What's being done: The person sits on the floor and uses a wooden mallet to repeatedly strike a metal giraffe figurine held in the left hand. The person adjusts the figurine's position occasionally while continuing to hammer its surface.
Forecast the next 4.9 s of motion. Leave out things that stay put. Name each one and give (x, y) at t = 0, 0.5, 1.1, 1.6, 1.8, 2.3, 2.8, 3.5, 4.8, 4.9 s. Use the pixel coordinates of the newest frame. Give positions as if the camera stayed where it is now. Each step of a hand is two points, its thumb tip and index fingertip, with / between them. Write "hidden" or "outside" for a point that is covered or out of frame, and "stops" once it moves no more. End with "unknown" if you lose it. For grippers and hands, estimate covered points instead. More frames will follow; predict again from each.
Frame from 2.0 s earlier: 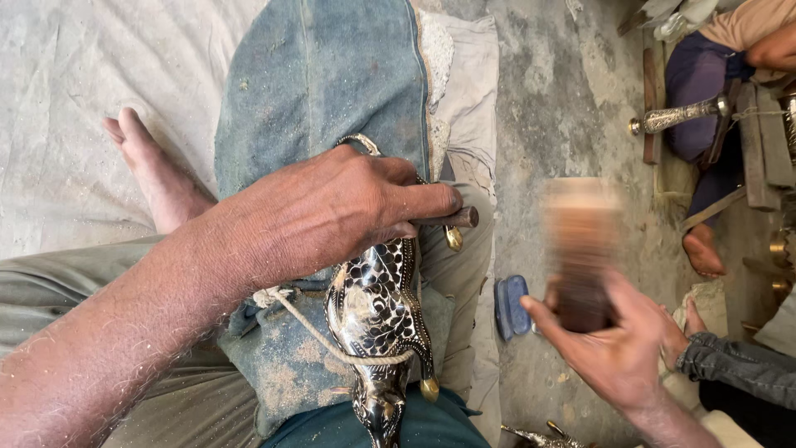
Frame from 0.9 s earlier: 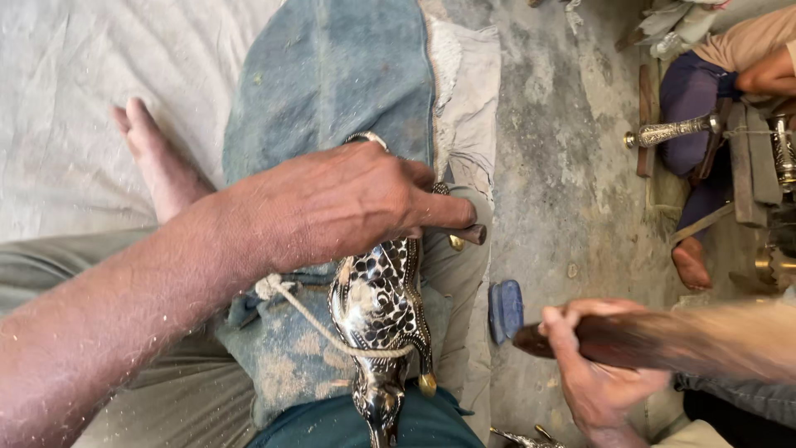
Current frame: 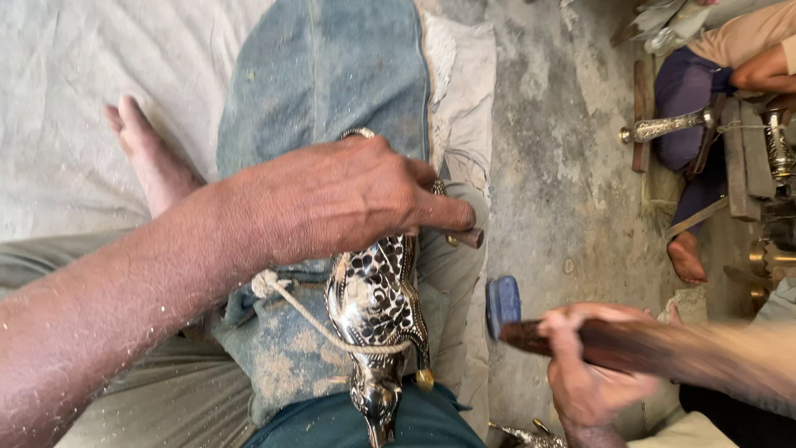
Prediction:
wooden mallet stick: (665, 352) (583, 383) (485, 160) (447, 122) (384, 72) (364, 81) (413, 53) (531, 87) (469, 102) (655, 128)
small metal chisel: (455, 234) (339, 174) (306, 189) (303, 173) (301, 171) (302, 169) (310, 168) (321, 171) (330, 170) (335, 172)
left hand: (409, 217)/(454, 215) (356, 212)/(341, 163) (336, 203)/(299, 176) (336, 193)/(301, 178) (334, 192)/(299, 160) (335, 195)/(299, 153) (338, 195)/(303, 142) (343, 200)/(317, 151) (342, 203)/(333, 149) (344, 200)/(334, 148)
right hand: (546, 317)/(576, 313) (460, 356)/(490, 330) (525, 257)/(549, 197) (593, 147)/(587, 113) (585, 129)/(582, 69) (552, 152)/(548, 78) (549, 160)/(545, 96) (551, 183)/(547, 122) (557, 183)/(562, 132) (555, 174)/(570, 117)

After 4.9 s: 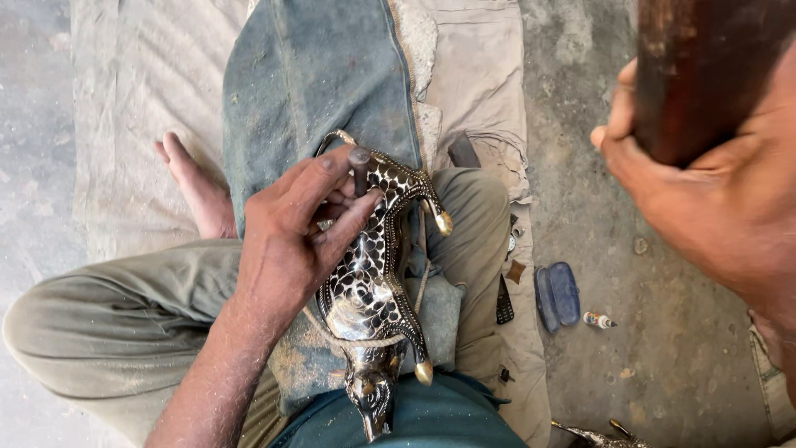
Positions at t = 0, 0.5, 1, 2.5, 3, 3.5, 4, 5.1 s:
wooden mallet stick: (709, 68) (644, 77) (548, 111) (598, 116) (578, 102) (425, 109) (520, 119) (558, 131)
small metal chisel: (361, 173) (368, 174) (331, 174) (382, 173) (385, 166) (382, 163) (385, 166) (390, 157)
left hand: (373, 199)/(356, 151) (375, 202)/(365, 148) (353, 195)/(334, 140) (375, 213)/(381, 159) (384, 205)/(385, 152) (379, 203)/(384, 150) (373, 207)/(381, 152) (378, 197)/(381, 152)
right hand: (590, 142)/(598, 76) (622, 162)/(627, 119) (576, 216)/(595, 176) (536, 195)/(546, 175) (520, 163)/(537, 128) (510, 187)/(502, 151) (503, 191)/(503, 157) (551, 211)/(557, 180)

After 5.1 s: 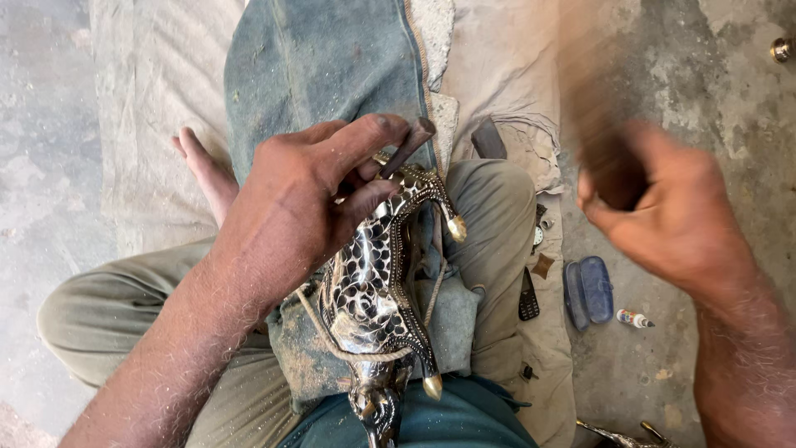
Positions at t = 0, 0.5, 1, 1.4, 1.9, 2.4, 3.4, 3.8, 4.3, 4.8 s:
wooden mallet stick: (595, 112) (672, 281) (703, 133) (393, 89) (331, 107) (431, 142) (432, 126) (382, 49) (412, 79) (404, 95)
small metal chisel: (407, 148) (298, 145) (295, 175) (298, 177) (316, 174) (321, 170) (331, 163) (329, 157) (325, 158) (315, 161)
left hand: (395, 190)/(397, 142) (335, 184)/(309, 138) (338, 185)/(286, 148) (339, 181)/(289, 155) (346, 179)/(302, 152) (354, 173)/(326, 165) (359, 170)/(323, 133) (357, 165)/(326, 129) (356, 166)/(327, 135) (350, 177)/(314, 154)
right hand: (584, 200)/(592, 167) (541, 280)/(588, 237) (571, 234)/(593, 188) (660, 137)/(639, 91) (610, 173)/(586, 80) (597, 175)/(585, 106) (580, 157)/(569, 78) (594, 132)/(597, 62) (610, 139)/(612, 83) (633, 127)/(594, 67)

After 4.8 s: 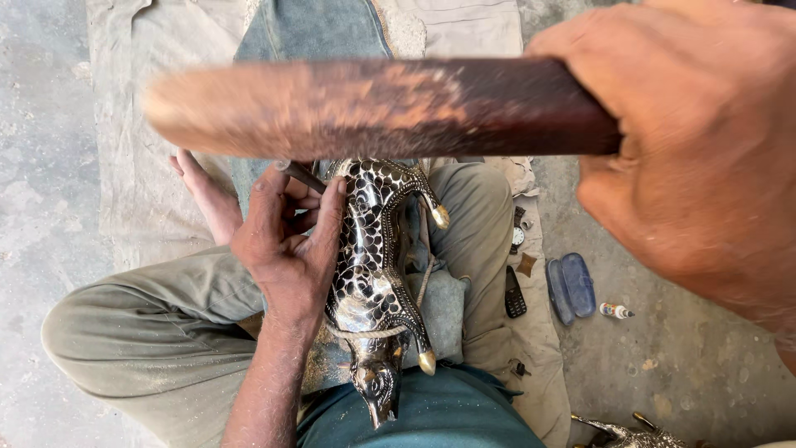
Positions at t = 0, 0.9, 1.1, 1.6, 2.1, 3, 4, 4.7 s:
wooden mallet stick: (386, 108) (377, 78) (535, 43) (572, 249) (566, 196) (581, 121) (295, 110) (322, 109)
small metal chisel: (305, 177) (308, 176) (303, 174) (163, 306) (256, 270) (314, 284) (312, 260) (317, 262)
left hand: (339, 191)/(304, 169) (345, 189)/(305, 156) (339, 185)/(299, 154) (190, 307)/(166, 287) (290, 289)/(272, 272) (355, 280)/(314, 264) (351, 279)/(307, 243) (355, 282)/(316, 244)
right hand: (589, 127)/(549, 76) (554, 115)/(536, 56) (518, 87)/(538, 69) (451, 308)/(472, 292) (450, 279)/(463, 260) (537, 206)/(545, 159) (503, 177)/(479, 123) (485, 180)/(453, 119)

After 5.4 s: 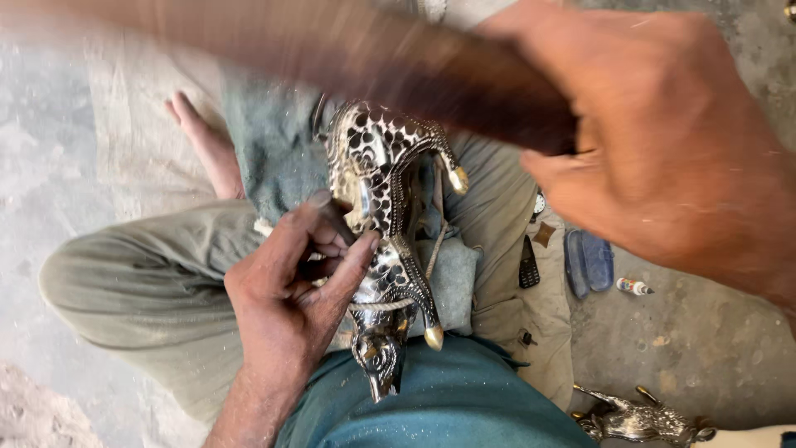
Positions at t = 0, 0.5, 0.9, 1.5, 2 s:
wooden mallet stick: (354, 56) (397, 65) (388, 66) (393, 147) (664, 65)
small metal chisel: (337, 220) (349, 221) (356, 219) stops
left hand: (370, 247)/(341, 212) (374, 248)/(349, 212) (381, 250)/(357, 212) (384, 247)/(360, 213) (385, 240)/(368, 195)
right hand: (531, 149)/(502, 71) (534, 154)/(501, 90) (543, 173)/(509, 83) (570, 182)/(534, 121) (539, 108)/(541, 64)

